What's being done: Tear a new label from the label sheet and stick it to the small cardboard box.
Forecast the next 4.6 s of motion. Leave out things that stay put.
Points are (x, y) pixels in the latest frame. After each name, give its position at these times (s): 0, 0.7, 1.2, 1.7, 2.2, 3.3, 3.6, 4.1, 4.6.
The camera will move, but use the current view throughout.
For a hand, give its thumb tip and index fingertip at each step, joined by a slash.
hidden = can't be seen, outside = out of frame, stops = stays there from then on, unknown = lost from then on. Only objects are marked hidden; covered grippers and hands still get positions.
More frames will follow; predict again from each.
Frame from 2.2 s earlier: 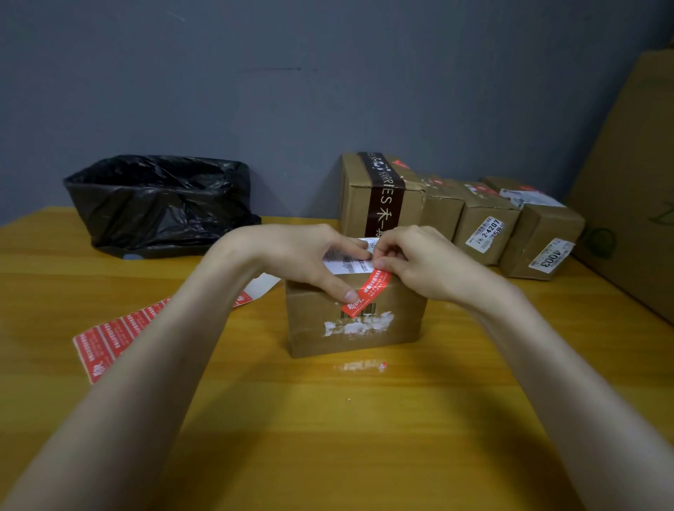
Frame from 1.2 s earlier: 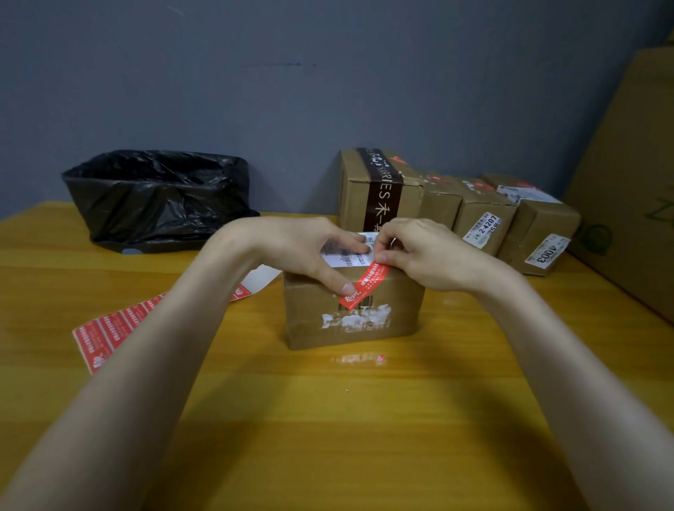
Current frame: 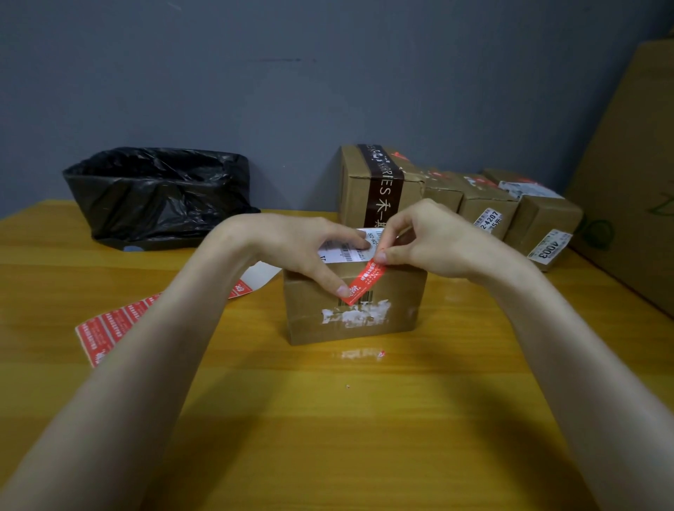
small cardboard box: (355, 290) (359, 286) (377, 288) stops
red sticker label: (364, 281) (372, 256) (385, 220) (387, 216) (389, 214) (382, 207) stops
left hand: (356, 290)/(376, 241) (345, 294)/(372, 233) (368, 271)/(373, 234) (361, 283)/(366, 230) (365, 288)/(377, 214) (363, 277)/(365, 220) (363, 276)/(367, 223) stops
right hand: (366, 254)/(371, 259) (369, 242)/(383, 235) (375, 224)/(395, 201) (379, 217)/(393, 195) (377, 219)/(395, 197) (364, 220)/(391, 185) stops

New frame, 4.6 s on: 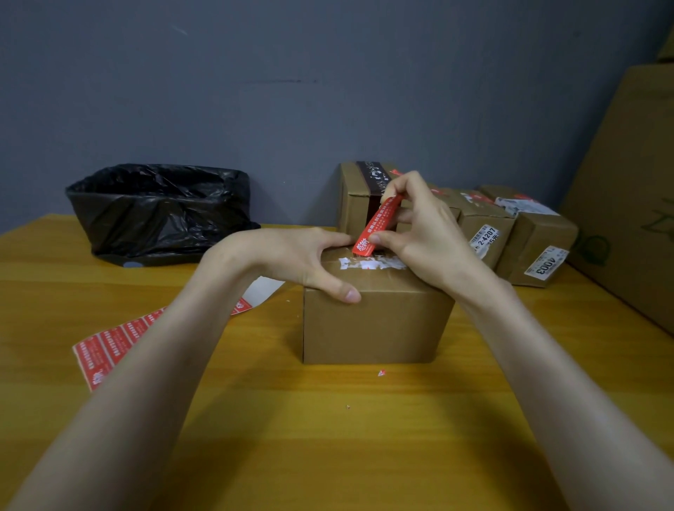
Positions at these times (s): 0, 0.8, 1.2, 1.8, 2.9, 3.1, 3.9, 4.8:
red sticker label: (378, 225) (383, 215) (387, 191) (381, 186) (381, 206) (379, 215) (374, 243) (373, 256)
left hand: (362, 294)/(367, 246) (361, 295)/(369, 253) (372, 195)/(364, 201) (371, 203)/(366, 200) (356, 203)/(358, 201) (352, 220)/(356, 214) (353, 230)/(348, 249) (354, 238)/(346, 259)
right hand: (363, 235)/(387, 204) (370, 226)/(396, 192) (390, 192)/(401, 176) (400, 177)/(402, 157) (406, 200)/(410, 202) (403, 205)/(410, 203) (394, 236)/(414, 223) (387, 243)/(402, 227)

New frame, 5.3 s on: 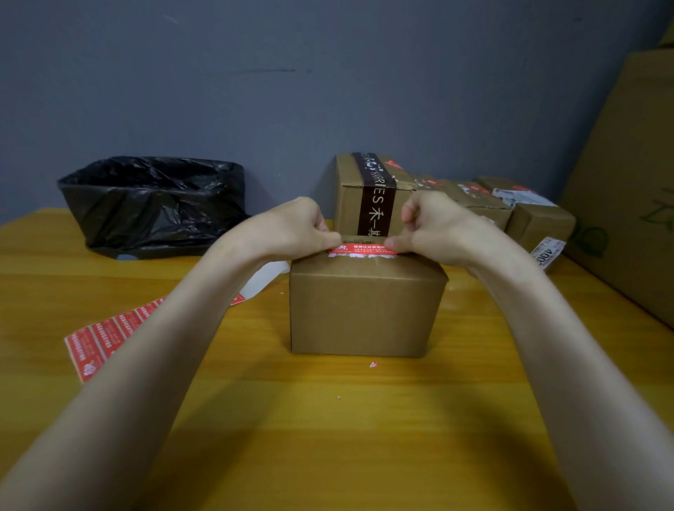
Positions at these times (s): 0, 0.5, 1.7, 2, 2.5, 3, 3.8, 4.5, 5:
small cardboard box: (364, 295) (364, 295) (364, 295) (364, 295) (364, 295) (364, 295) (364, 295) (364, 284) (323, 203)
left hand: (344, 234)/(332, 253) (346, 240)/(335, 256) (337, 249)/(331, 231) (347, 213)/(328, 224) (341, 237)/(328, 227) (335, 234)/(325, 228) (329, 252)/(324, 236) (342, 298)/(370, 214) (327, 189)/(306, 122)
right hand: (375, 242)/(398, 222) (377, 244)/(399, 225) (379, 255)/(396, 237) (369, 222)/(398, 234) (380, 239)/(398, 229) (390, 242)/(414, 227) (393, 254)/(407, 235) (407, 295)/(374, 211) (355, 185)/(383, 170)

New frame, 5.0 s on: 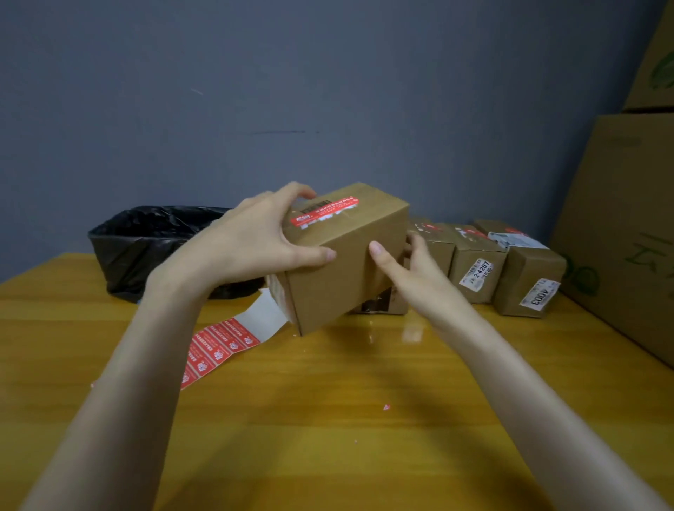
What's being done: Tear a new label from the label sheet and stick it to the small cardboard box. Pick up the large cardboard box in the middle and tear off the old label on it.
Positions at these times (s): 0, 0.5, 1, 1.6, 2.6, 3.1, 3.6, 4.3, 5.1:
small cardboard box: (339, 257) (282, 231) (285, 223) (298, 248) (306, 237) (300, 240) (320, 239) stops
large cardboard box with dark tape: (385, 301) (385, 301) (385, 301) (385, 301) (385, 301) (385, 301) (385, 301) (380, 252) (360, 219)
sheet of red labels: (210, 349) (210, 349) (210, 349) (210, 349) (182, 336) (160, 346) (167, 369) stops
left hand: (345, 248)/(324, 188) (305, 201)/(279, 175) (294, 222)/(280, 188) (302, 255)/(291, 223) (281, 296)/(285, 294) (245, 299)/(255, 287) (322, 257)/(324, 228) (368, 241)/(341, 223) (377, 197)/(285, 143)
right hand: (367, 240)/(389, 223) (255, 293)/(322, 205) (295, 238)/(324, 204) (319, 260)/(318, 218) (310, 273)/(294, 228) (317, 270)/(297, 229) (408, 231)/(408, 197) (391, 250)/(387, 234) (361, 242)/(362, 190)

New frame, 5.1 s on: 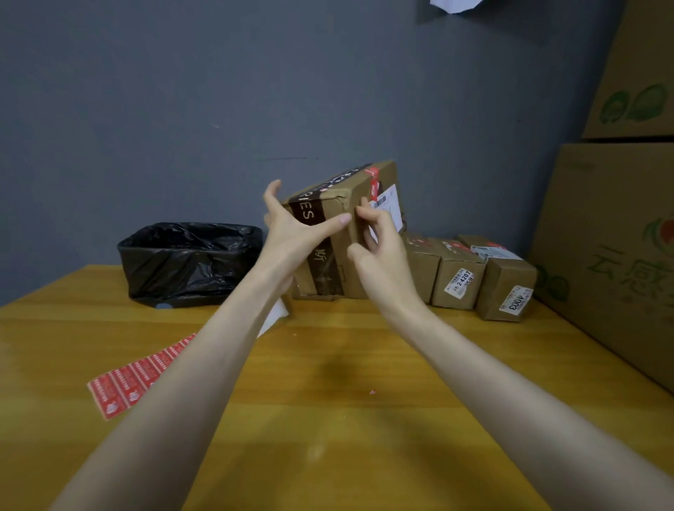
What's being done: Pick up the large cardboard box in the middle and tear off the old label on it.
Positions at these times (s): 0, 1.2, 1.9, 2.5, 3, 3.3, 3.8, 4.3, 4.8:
large cardboard box with dark tape: (343, 228) (356, 322) (352, 314) stops
left hand: (360, 212)/(289, 170) (296, 314)/(307, 247) (348, 254)/(349, 247) (348, 257)/(350, 256) stops
right hand: (349, 249)/(350, 207) (373, 311)/(368, 255) (376, 258)/(363, 253) (375, 273)/(368, 271) (371, 253)/(375, 262) (355, 266)/(382, 286) (373, 262)/(378, 276) (374, 274)/(369, 276) (369, 263)/(367, 268)

